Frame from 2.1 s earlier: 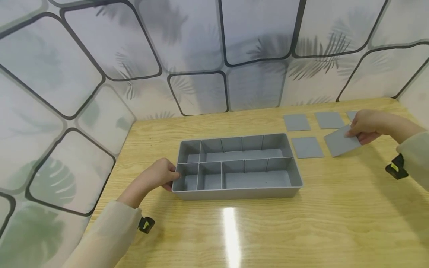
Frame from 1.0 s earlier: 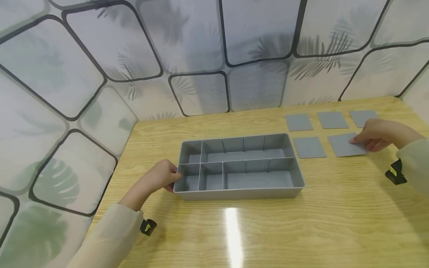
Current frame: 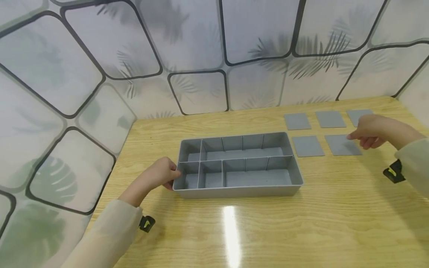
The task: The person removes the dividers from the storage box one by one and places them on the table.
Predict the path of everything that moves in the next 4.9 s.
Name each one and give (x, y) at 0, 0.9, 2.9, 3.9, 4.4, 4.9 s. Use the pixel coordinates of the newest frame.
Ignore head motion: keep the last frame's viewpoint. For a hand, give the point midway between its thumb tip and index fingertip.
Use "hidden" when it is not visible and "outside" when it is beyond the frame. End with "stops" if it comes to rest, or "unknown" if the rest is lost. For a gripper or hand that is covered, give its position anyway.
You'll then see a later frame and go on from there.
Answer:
right hand: (352, 139) (336, 142) unknown

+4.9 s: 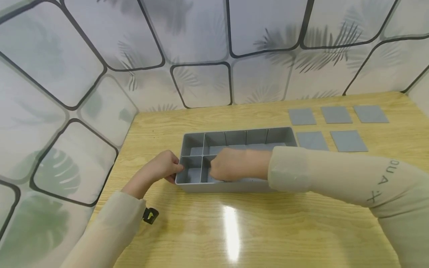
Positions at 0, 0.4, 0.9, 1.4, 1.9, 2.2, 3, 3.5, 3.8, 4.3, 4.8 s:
gray square divider: (225, 171) (225, 171) (225, 171) (225, 171) (225, 171) (225, 171) (225, 175) (227, 173) (230, 171) (256, 157) (302, 136)
left hand: (182, 172) (182, 171) (182, 170) (192, 153) (197, 158) stops
right hand: (228, 173) (228, 172) (227, 173) (227, 174) (227, 173) (226, 172) (225, 167) (226, 161) (230, 157) (260, 144) (303, 129)

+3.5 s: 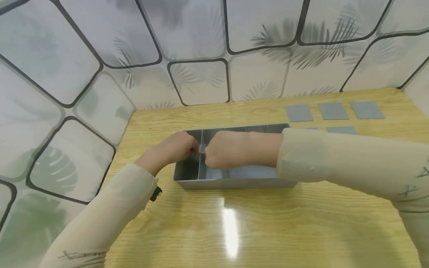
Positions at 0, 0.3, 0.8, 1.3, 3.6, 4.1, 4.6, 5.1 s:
gray square divider: (225, 170) (228, 167) (254, 153) (300, 132) hidden hidden (384, 136) (384, 136)
left hand: (194, 153) (194, 153) (195, 153) (194, 153) (195, 155) (195, 155) (194, 155) (184, 149)
right hand: (223, 157) (227, 153) (257, 140) (300, 125) unknown

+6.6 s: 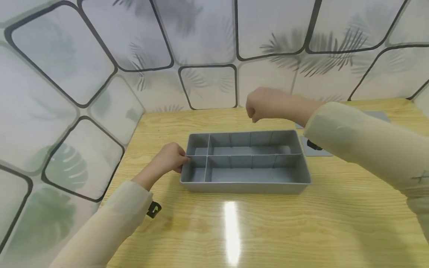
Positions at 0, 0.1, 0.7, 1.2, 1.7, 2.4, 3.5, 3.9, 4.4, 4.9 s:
gray square divider: (209, 144) (209, 144) (209, 144) (209, 144) (208, 146) (208, 147) (219, 123) (248, 113) (297, 107) (331, 128)
left hand: (188, 163) (189, 162) (189, 152) (187, 152) (190, 158) stops
right hand: (253, 120) (248, 122) (231, 132) (212, 142) (210, 146) (209, 142) (222, 115) (251, 95) (299, 100) (333, 120)

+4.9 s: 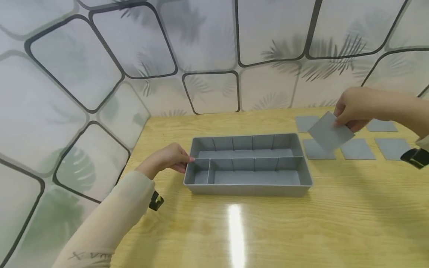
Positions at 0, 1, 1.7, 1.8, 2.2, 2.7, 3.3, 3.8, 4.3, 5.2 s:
gray square divider: (331, 132) (332, 173) (331, 179) (332, 180) (331, 182) stops
right hand: (333, 124) (342, 171) (340, 181) (342, 182) (341, 184) (342, 181) (337, 168) (316, 159) (283, 150) (240, 158)

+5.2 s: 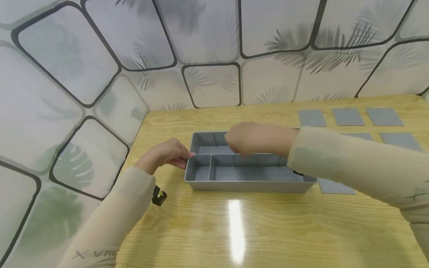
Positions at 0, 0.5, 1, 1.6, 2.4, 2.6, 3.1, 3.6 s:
gray square divider: (210, 167) (210, 167) (208, 175) (209, 174) (208, 171) (209, 169) (205, 165) (222, 150)
right hand: (242, 155) (211, 169) (207, 175) (210, 173) (208, 166) (206, 161) (203, 153) (222, 141)

